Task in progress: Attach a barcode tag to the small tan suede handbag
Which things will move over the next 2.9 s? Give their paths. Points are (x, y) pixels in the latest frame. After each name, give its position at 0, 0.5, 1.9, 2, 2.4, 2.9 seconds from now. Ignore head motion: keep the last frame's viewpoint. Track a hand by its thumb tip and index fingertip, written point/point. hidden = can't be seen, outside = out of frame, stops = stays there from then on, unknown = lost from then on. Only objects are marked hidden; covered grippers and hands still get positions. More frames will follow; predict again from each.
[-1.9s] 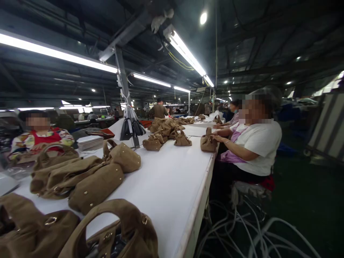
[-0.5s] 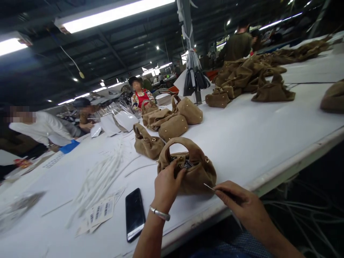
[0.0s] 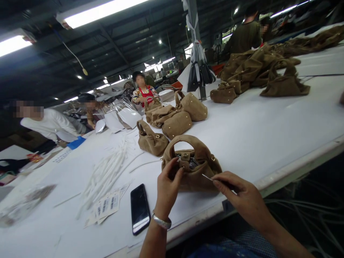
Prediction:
small tan suede handbag: (192, 168) (193, 171) (198, 182) (197, 175) (197, 174) (194, 171)
white barcode tag with string: (228, 204) (233, 200) (210, 233) (232, 237) (233, 215) (176, 179)
left hand: (182, 169)/(179, 159) (180, 171)/(179, 165) (185, 176)/(185, 175) (190, 182)/(191, 177) (171, 181)/(168, 172) (169, 179)/(169, 173)
right hand: (214, 183)/(211, 182) (219, 164)/(218, 164) (214, 221)/(214, 228) (220, 199)/(219, 200) (213, 192)/(212, 190) (179, 177)/(177, 176)

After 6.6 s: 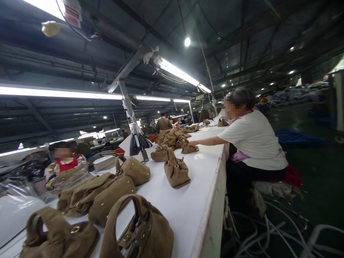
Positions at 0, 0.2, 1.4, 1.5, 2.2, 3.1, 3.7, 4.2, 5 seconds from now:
small tan suede handbag: (141, 235) (141, 235) (141, 235) (141, 235) (141, 235) (141, 235) (141, 235) outside outside
white barcode tag with string: hidden outside outside outside outside outside outside (129, 257) (128, 240)

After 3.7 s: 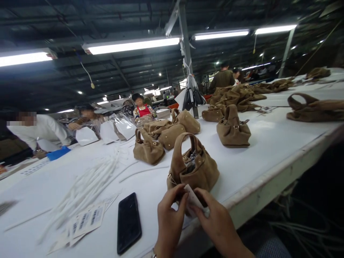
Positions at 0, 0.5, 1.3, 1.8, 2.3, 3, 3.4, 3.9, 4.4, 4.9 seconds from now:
small tan suede handbag: (195, 171) (194, 183) (196, 175) (206, 189) (205, 186) (205, 189) (205, 187) (200, 189) (202, 193) (206, 195)
white barcode tag with string: (195, 201) (194, 165) (191, 158) (201, 179) (201, 181) (207, 172) (207, 168) (196, 181) (196, 181) hidden
left hand: (185, 195)/(185, 186) (187, 178)/(192, 171) unknown
right hand: (194, 203)/(193, 191) (211, 165)/(196, 165) (200, 155)/(193, 155) (218, 179)/(209, 179) (216, 182)/(212, 183) (217, 185)/(207, 177) (214, 192)/(204, 173) (212, 191)/(205, 179) (211, 191)/(207, 179) (218, 190)/(215, 189)

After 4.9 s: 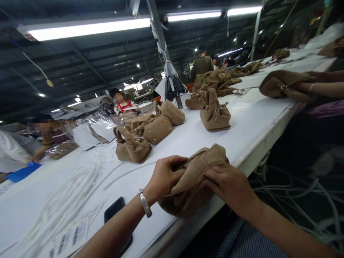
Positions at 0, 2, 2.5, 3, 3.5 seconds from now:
small tan suede handbag: (193, 183) (182, 162) (181, 145) (192, 155) (191, 149)
right hand: (203, 177)/(200, 176) (189, 174)/(195, 153) (189, 138)/(189, 124) (207, 138)/(201, 137) (207, 140)/(201, 139)

